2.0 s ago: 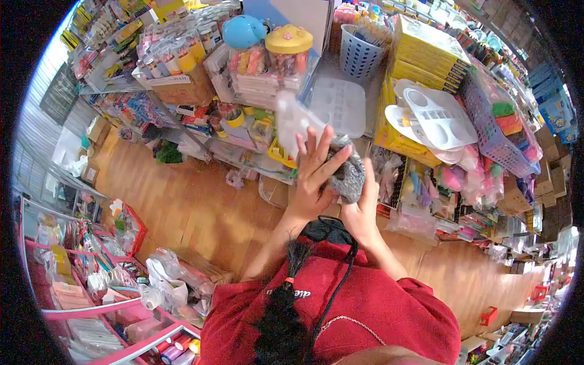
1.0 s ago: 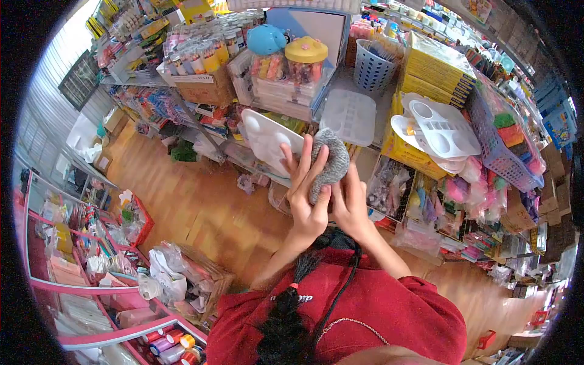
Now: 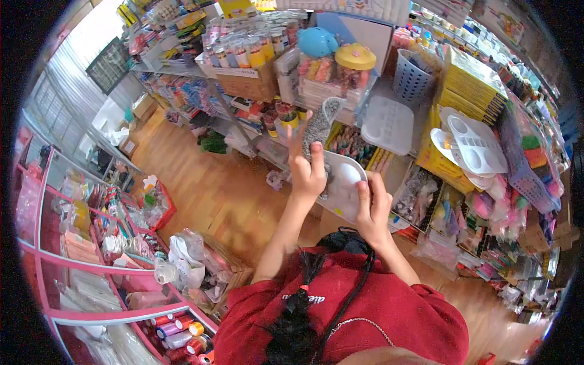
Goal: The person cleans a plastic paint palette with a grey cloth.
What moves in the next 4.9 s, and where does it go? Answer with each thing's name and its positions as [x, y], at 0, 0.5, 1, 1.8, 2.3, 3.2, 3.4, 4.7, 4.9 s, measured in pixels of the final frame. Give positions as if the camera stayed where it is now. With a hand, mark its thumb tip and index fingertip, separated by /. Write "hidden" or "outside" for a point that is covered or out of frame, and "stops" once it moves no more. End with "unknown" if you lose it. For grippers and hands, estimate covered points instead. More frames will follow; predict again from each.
white six-well plastic paint palette: [338, 182] [300, 162] [218, 176] [191, 190] [182, 194] [203, 186] [205, 189] [235, 201] [244, 213]
grey cleaning cloth: [318, 132] [240, 166] [195, 177] [191, 183] [158, 188] [183, 178] [189, 180] [210, 173] [237, 186]
left hand: [315, 140]/[317, 122] [224, 165]/[230, 157] [181, 164]/[170, 154] [188, 175]/[193, 174] [165, 196]/[148, 182] [181, 191]/[170, 174] [188, 184]/[177, 166] [202, 163]/[212, 162] [243, 177]/[248, 174]
right hand: [361, 181]/[358, 177] [339, 168]/[339, 164] [245, 197]/[247, 194] [209, 200]/[212, 193] [205, 198]/[207, 191] [230, 177]/[229, 176] [228, 181]/[227, 181] [257, 185]/[260, 166] [257, 200]/[259, 170]

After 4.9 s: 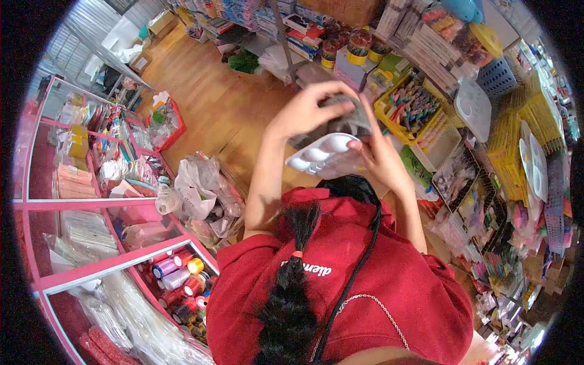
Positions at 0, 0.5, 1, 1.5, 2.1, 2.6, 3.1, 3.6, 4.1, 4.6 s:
white six-well plastic paint palette: [328, 153] [349, 114] [358, 138] [357, 136] [361, 163] [350, 154] [345, 151] [294, 96] [345, 117] [350, 124]
grey cleaning cloth: [336, 117] [388, 108] [410, 119] [397, 156] [352, 128] [381, 134] [376, 136] [418, 123] [326, 110] [335, 127]
left hand: [352, 109]/[356, 105] [353, 122]/[324, 74] [303, 98]/[354, 87] [308, 99]/[360, 91] [373, 154]/[363, 136] [351, 135]/[350, 127] [322, 114]/[326, 120] [237, 92]/[255, 81] [282, 95]/[321, 78] [284, 102]/[332, 85]
right hand: [353, 141]/[362, 105] [364, 128]/[375, 115] [397, 132]/[410, 136] [402, 157]/[413, 149] [353, 127]/[362, 119] [375, 122]/[380, 120] [363, 118]/[374, 110] [442, 101]/[434, 102] [320, 125]/[319, 115] [322, 139]/[315, 128]

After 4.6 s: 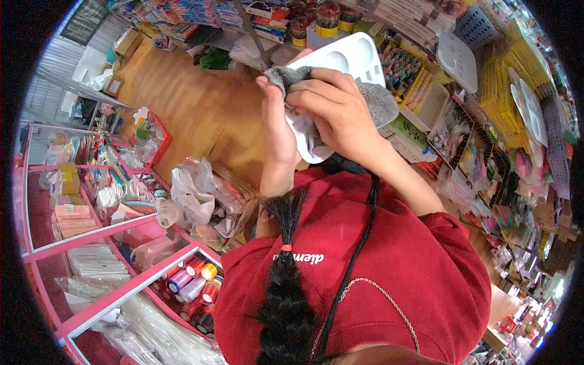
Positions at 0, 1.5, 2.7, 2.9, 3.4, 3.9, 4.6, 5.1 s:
white six-well plastic paint palette: [330, 89] [312, 91] [307, 89] [325, 87] [319, 100] [323, 94] [311, 79] [309, 93]
grey cleaning cloth: [315, 96] [317, 134] [324, 135] [322, 140] [337, 111] [345, 92] [336, 107] [352, 83]
left hand: [255, 79]/[303, 54] [239, 78]/[285, 69] [237, 74]/[287, 57] [243, 74]/[286, 61] [268, 68]/[307, 63] [259, 73]/[301, 59] [229, 80]/[271, 59] [239, 74]/[283, 61]
right hand: [304, 112]/[294, 101] [294, 129]/[292, 119] [319, 125]/[310, 120] [317, 144]/[316, 134] [332, 97]/[328, 70] [342, 82]/[329, 70] [346, 109]/[339, 109] [348, 60]/[344, 51]

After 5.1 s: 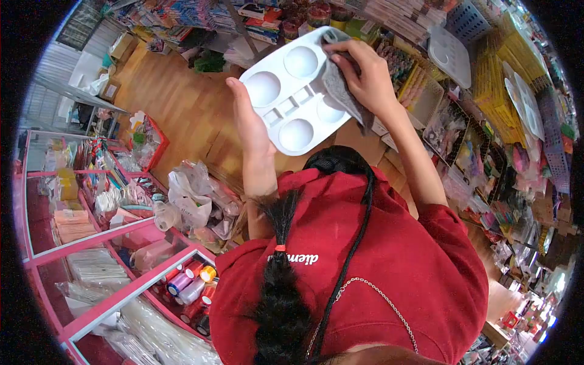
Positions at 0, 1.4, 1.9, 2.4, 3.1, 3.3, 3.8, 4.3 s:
white six-well plastic paint palette: [297, 93] [283, 85] [286, 77] [318, 79] [334, 79] [353, 82] [430, 85] [434, 63]
grey cleaning cloth: [339, 82] [348, 89] [338, 62] [321, 86] [348, 65] [399, 68] [425, 104] [464, 102]
left hand: [226, 77]/[271, 62] [202, 93]/[236, 72] [217, 102]/[245, 80] [276, 107]/[301, 91] [288, 85]/[315, 76] [306, 83]/[325, 78] [406, 90]/[402, 81] [412, 41]/[403, 38]
right hand: [335, 59]/[331, 49] [355, 78]/[346, 75] [347, 59]/[333, 63] [330, 65]/[332, 32] [354, 81]/[341, 52] [402, 69]/[402, 40] [423, 117]/[423, 101] [462, 119]/[464, 98]

